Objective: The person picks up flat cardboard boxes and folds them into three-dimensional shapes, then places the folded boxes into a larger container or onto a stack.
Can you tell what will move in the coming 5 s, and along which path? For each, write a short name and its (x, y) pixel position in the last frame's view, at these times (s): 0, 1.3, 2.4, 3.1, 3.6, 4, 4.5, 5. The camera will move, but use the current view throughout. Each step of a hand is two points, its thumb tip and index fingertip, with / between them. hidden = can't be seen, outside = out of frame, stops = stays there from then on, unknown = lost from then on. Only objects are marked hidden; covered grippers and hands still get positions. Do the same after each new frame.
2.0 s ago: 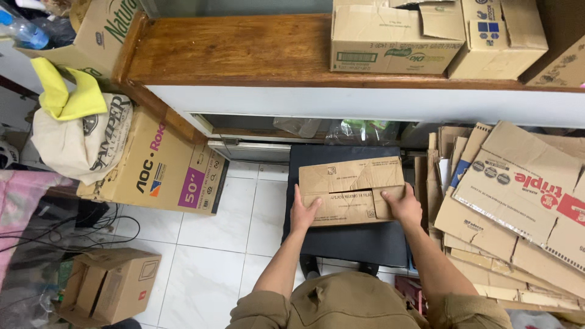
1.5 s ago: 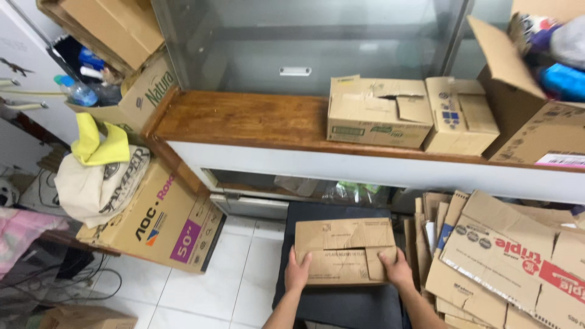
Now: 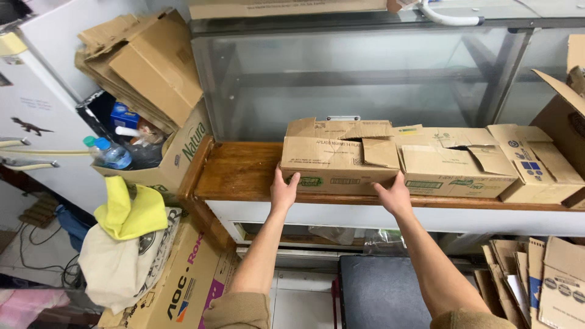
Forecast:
brown cardboard box with green logo: (340, 157) (329, 167) (343, 157) (325, 158) stops
cardboard box with red Triple print: (565, 283) (565, 283) (565, 283) (565, 283) (572, 316) (570, 317) (495, 321) (390, 323)
left hand: (299, 172)/(281, 162) (272, 158)/(260, 141) (299, 195)/(284, 182) outside/(437, 328) (539, 305)/(506, 278) (550, 305)/(511, 283) (455, 310)/(429, 285) (338, 320)/(343, 308)
right hand: (373, 183)/(393, 170) (385, 166)/(402, 144) (375, 198)/(391, 182) outside outside outside outside outside/(488, 318)

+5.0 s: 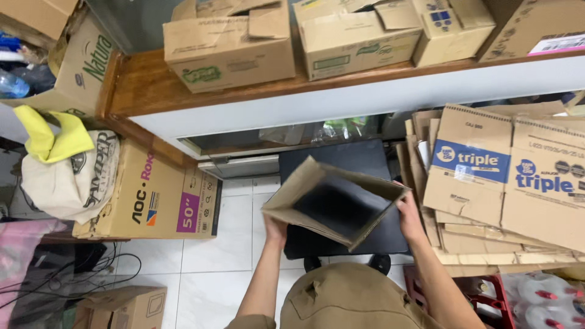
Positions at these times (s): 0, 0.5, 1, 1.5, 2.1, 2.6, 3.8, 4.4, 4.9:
cardboard box with red Triple print: (334, 203) (319, 202) (335, 186) (362, 183) (360, 182) (349, 186) (331, 197) (333, 201) (341, 203)
left hand: (263, 202)/(275, 194) (314, 205)/(286, 191) (308, 181)/(288, 166) (335, 226)/(324, 225) (345, 218)/(324, 210) (320, 198)/(326, 178) (307, 201)/(296, 178) (308, 234)/(310, 198) (331, 197)/(322, 189)
right hand: (395, 201)/(393, 181) (366, 190)/(376, 174) (392, 191)/(391, 180) (379, 158)/(393, 146) (402, 179)/(400, 169) (393, 184)/(395, 169) (352, 195)/(351, 181) (341, 230)/(332, 202) (344, 235)/(345, 218)

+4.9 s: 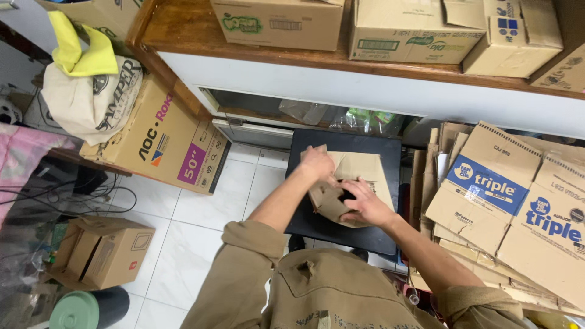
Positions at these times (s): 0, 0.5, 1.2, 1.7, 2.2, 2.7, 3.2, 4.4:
cardboard box with red Triple print: (349, 186) (371, 190) (360, 177) (352, 178) (361, 184) (363, 192) stops
left hand: (337, 183)/(330, 174) (341, 194)/(314, 166) (316, 175)/(320, 170) (329, 199)/(315, 188) (324, 191)/(324, 163) (322, 195)/(321, 167) (334, 216)/(336, 184) (339, 184)/(320, 166)
right hand: (339, 222)/(345, 206) (379, 187)/(407, 170) (404, 196)/(396, 184) (377, 204)/(395, 179) (367, 200)/(365, 191) (364, 196)/(366, 189) (336, 218)/(340, 193) (384, 199)/(406, 181)

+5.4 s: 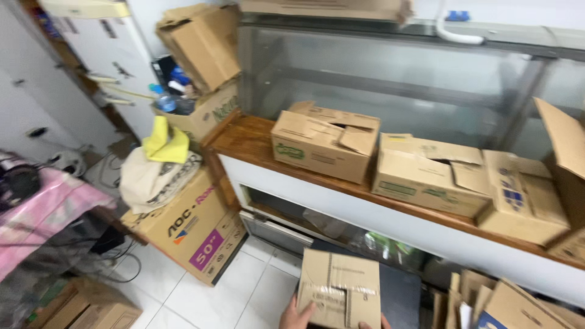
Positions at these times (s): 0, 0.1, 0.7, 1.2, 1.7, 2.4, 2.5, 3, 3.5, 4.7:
cardboard box with red Triple print: (339, 291) (321, 271) (236, 148) (258, 133) (246, 129) stops
cardboard box with blue Triple print: (521, 311) (521, 311) (521, 311) (521, 311) (521, 311) outside outside outside (447, 305) (335, 306)
left hand: (313, 304)/(305, 296) (295, 287)/(284, 274) (211, 161)/(208, 161) (239, 142)/(229, 139) (269, 217)/(271, 212) outside/(423, 317) outside/(442, 318) (435, 323)/(430, 311) (316, 268)/(312, 261) (271, 290)/(298, 272)

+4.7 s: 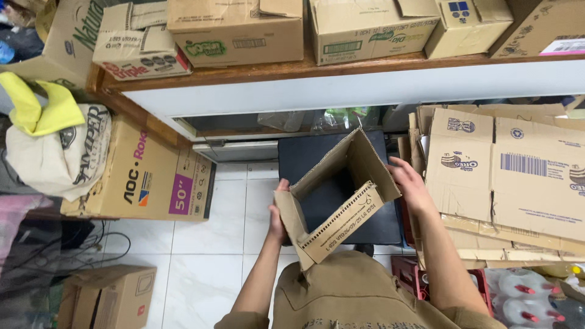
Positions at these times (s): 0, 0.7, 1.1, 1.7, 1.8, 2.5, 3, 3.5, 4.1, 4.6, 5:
cardboard box with blue Triple print: (336, 196) (359, 174) (353, 176) (344, 174) (346, 175) (341, 176) (341, 177) (340, 182) (343, 182) (350, 180) (349, 178)
left hand: (265, 207)/(282, 179) (292, 174)/(285, 161) (354, 225)/(349, 193) (359, 215)/(342, 183) (359, 215)/(340, 182) (358, 223)/(357, 182) (366, 217)/(361, 197) (291, 205)/(287, 185) (293, 224)/(301, 182) (329, 193)/(328, 173) (326, 199)/(332, 161)
right hand: (395, 170)/(392, 158) (417, 171)/(413, 160) (413, 179)/(413, 168) (395, 179)/(391, 164) (407, 175)/(400, 163) (359, 184)/(357, 161) (358, 183)/(359, 169) (342, 195)/(319, 185) (324, 219)/(321, 185) (332, 215)/(332, 191) (330, 213)/(323, 192)

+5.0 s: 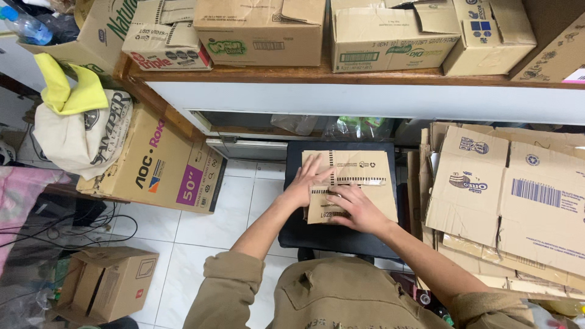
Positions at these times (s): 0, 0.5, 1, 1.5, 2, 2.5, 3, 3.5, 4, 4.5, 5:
cardboard box with blue Triple print: (349, 186) (337, 185) (355, 173) (349, 191) (352, 190) (347, 190) (345, 193) (343, 195) (343, 196) (358, 198) (358, 202)
left hand: (328, 205)/(337, 168) (307, 173)/(287, 176) (289, 177)/(296, 166) (313, 189)/(299, 169) (349, 227)/(355, 215) (336, 217)/(341, 168) (337, 214)/(344, 172) (303, 194)/(309, 175) (315, 218)/(307, 205) (332, 193)/(336, 169) (330, 202)/(321, 179)
right hand: (329, 219)/(324, 198) (373, 183)/(381, 175) (409, 178)/(393, 176) (389, 188)/(391, 175) (395, 186)/(395, 181) (388, 204)/(388, 194) (361, 178)/(355, 148) (333, 216)/(327, 199) (333, 230)/(332, 213) (333, 223)/(330, 198) (376, 204)/(396, 186)

